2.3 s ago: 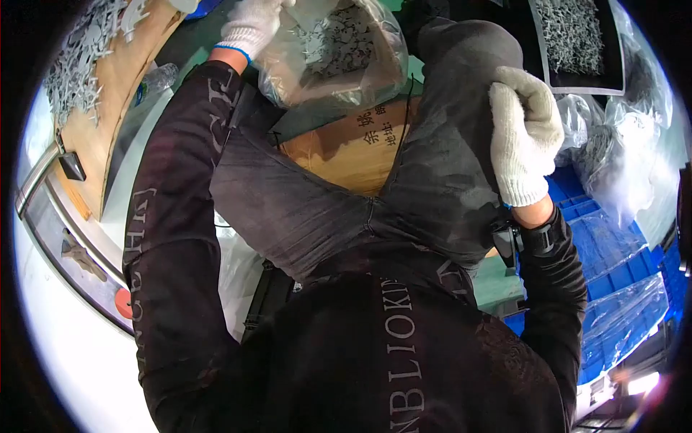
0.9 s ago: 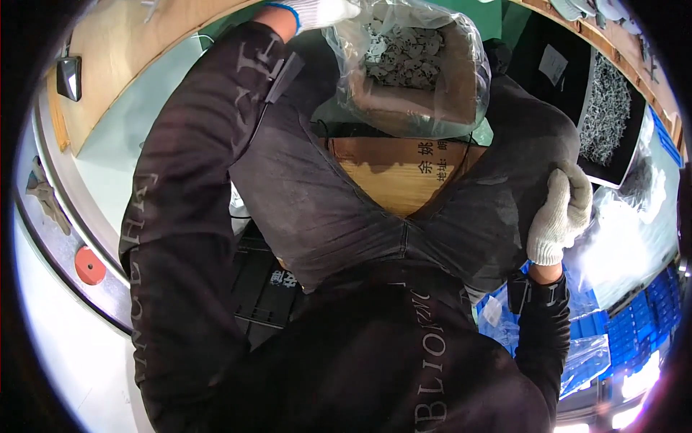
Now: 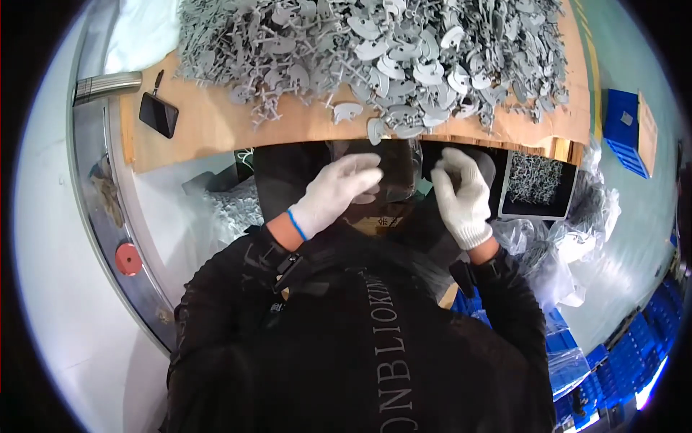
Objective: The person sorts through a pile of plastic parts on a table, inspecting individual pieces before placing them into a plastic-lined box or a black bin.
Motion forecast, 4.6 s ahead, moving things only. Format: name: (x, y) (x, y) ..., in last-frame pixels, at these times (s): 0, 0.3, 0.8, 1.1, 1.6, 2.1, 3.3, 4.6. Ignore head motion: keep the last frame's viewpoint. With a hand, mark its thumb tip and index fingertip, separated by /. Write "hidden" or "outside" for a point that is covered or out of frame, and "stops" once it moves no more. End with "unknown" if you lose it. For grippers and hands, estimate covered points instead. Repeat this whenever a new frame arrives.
flat grey curved plastic part: (375, 130) (375, 130) (382, 122) (380, 123) (379, 127) (378, 129) (370, 164) hidden
flat grey curved plastic part: hidden hidden hidden hidden (433, 98) (454, 106) (406, 152) hidden
left hand: (375, 173)/(378, 165) (374, 117)/(396, 125) (379, 107)/(398, 115) (375, 124)/(391, 128) (387, 120)/(406, 130) (383, 130)/(397, 131) (373, 169)/(388, 163) (355, 164)/(360, 148)
right hand: (436, 171)/(444, 156) (419, 139)/(429, 116) (420, 113)/(426, 98) (420, 107)/(428, 93) (434, 105)/(439, 97) (461, 101)/(450, 103) (413, 163)/(407, 167) (416, 174)/(416, 161)

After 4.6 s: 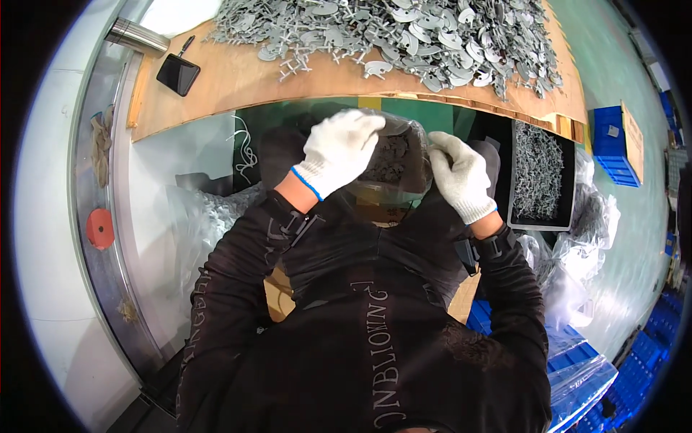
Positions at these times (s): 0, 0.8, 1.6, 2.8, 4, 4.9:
grey plastic part with sprue: (377, 68) (367, 75) (376, 75) (372, 153) hidden hidden
left hand: (372, 136)/(379, 119) (364, 82)/(358, 70) (350, 81)/(351, 71) (359, 153)/(362, 144) (402, 85)/(395, 74) (357, 62)/(354, 50)
right hand: (434, 149)/(433, 137) (404, 120)/(404, 105) (379, 83)/(374, 74) (400, 148)/(393, 127) (476, 148)/(477, 132) (389, 46)/(393, 26)

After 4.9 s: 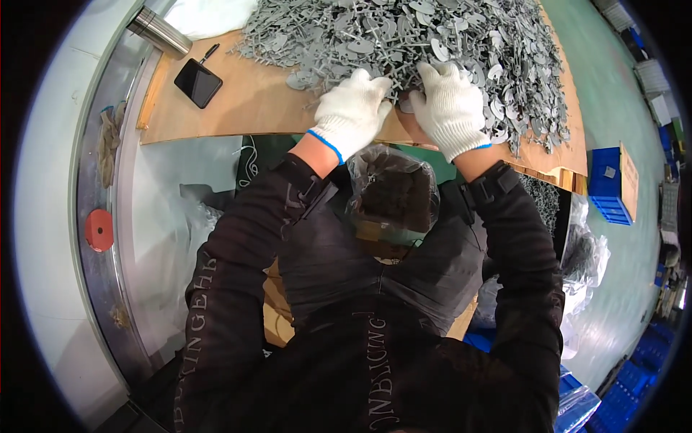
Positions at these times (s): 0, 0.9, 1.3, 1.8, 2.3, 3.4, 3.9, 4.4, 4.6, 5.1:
bunch of grey plastic sprues: hidden hidden (374, 53) (362, 40) (377, 57) (561, 175) hidden hidden hidden hidden
left hand: (384, 103)/(382, 89) (374, 96)/(377, 86) (375, 62)/(373, 54) (351, 26)/(359, 29) (367, 34)/(374, 35) (568, 148)/(566, 158) (614, 213)/(598, 212) (588, 241)/(585, 239) (535, 197)/(551, 188) (470, 126)/(493, 102)
right hand: (417, 90)/(423, 70) (440, 52)/(435, 62) (465, 45)/(451, 47) (466, 47)/(451, 48) (454, 53)/(433, 51) (577, 188)/(572, 167) (580, 248)/(583, 244) (551, 237)/(553, 230) (531, 214)/(550, 206) (475, 120)/(511, 86)

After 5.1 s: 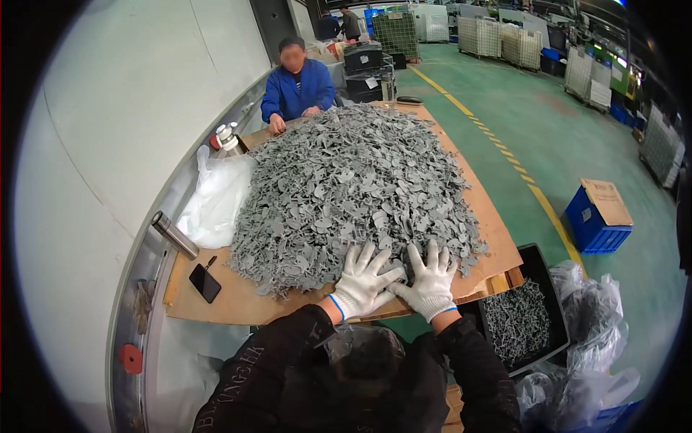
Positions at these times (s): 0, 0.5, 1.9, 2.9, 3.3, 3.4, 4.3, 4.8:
bunch of grey plastic sprues: hidden hidden hidden hidden hidden hidden (264, 285) (290, 290)
right hand: (394, 287)/(413, 246) (380, 253)/(391, 214) (389, 273)/(390, 258) (322, 270)/(333, 254) (332, 257)/(342, 249) (336, 255)/(345, 249) (354, 263)/(353, 246) (298, 279)/(299, 264)

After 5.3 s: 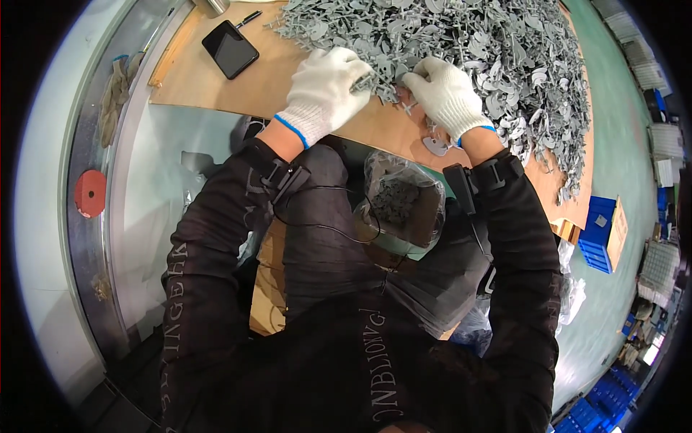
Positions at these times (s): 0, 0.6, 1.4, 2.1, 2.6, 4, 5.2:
bunch of grey plastic sprues: (365, 82) (359, 53) (386, 106) (331, 80) (329, 82) (314, 78) (391, 53)
left hand: (364, 88)/(365, 70) (351, 39)/(360, 47) (391, 111)/(406, 114) (330, 74)/(335, 73) (327, 74)/(332, 73) (303, 68)/(315, 68) (393, 29)/(397, 25)
right hand: (410, 77)/(419, 76) (445, 78)/(443, 85) (405, 104)/(410, 85) (429, 76)/(434, 63) (396, 84)/(403, 77) (366, 76)/(365, 56) (428, 66)/(429, 77)

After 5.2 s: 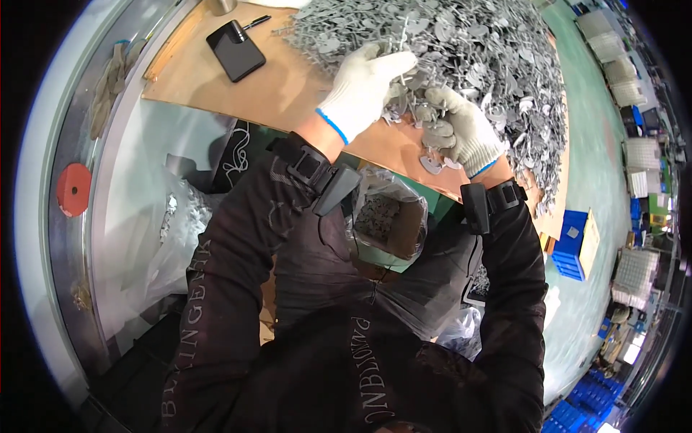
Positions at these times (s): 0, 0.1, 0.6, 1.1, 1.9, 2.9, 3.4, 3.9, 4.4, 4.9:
bunch of grey plastic sprues: (402, 76) (410, 80) (436, 98) (464, 99) (545, 216) hidden hidden hidden hidden hidden
small bunch of grey plastic sprues: (432, 113) (438, 119) (474, 136) (478, 138) (542, 244) hidden hidden hidden hidden hidden
left hand: (409, 53)/(411, 50) (418, 61)/(421, 60) (442, 78)/(441, 77) (465, 75)/(466, 78) (543, 225)/(546, 217) (527, 273)/(526, 271) (444, 193)/(452, 184) (332, 112)/(330, 89) (389, 101)/(389, 87) (366, 77)/(372, 67)
right hand: (431, 90)/(430, 100) (435, 95)/(435, 103) (477, 114)/(472, 121) (483, 119)/(475, 127) (551, 249)/(545, 236) (534, 273)/(528, 265) (528, 266)/(530, 261) (445, 168)/(449, 155) (414, 112)/(430, 86) (437, 114)/(451, 91)

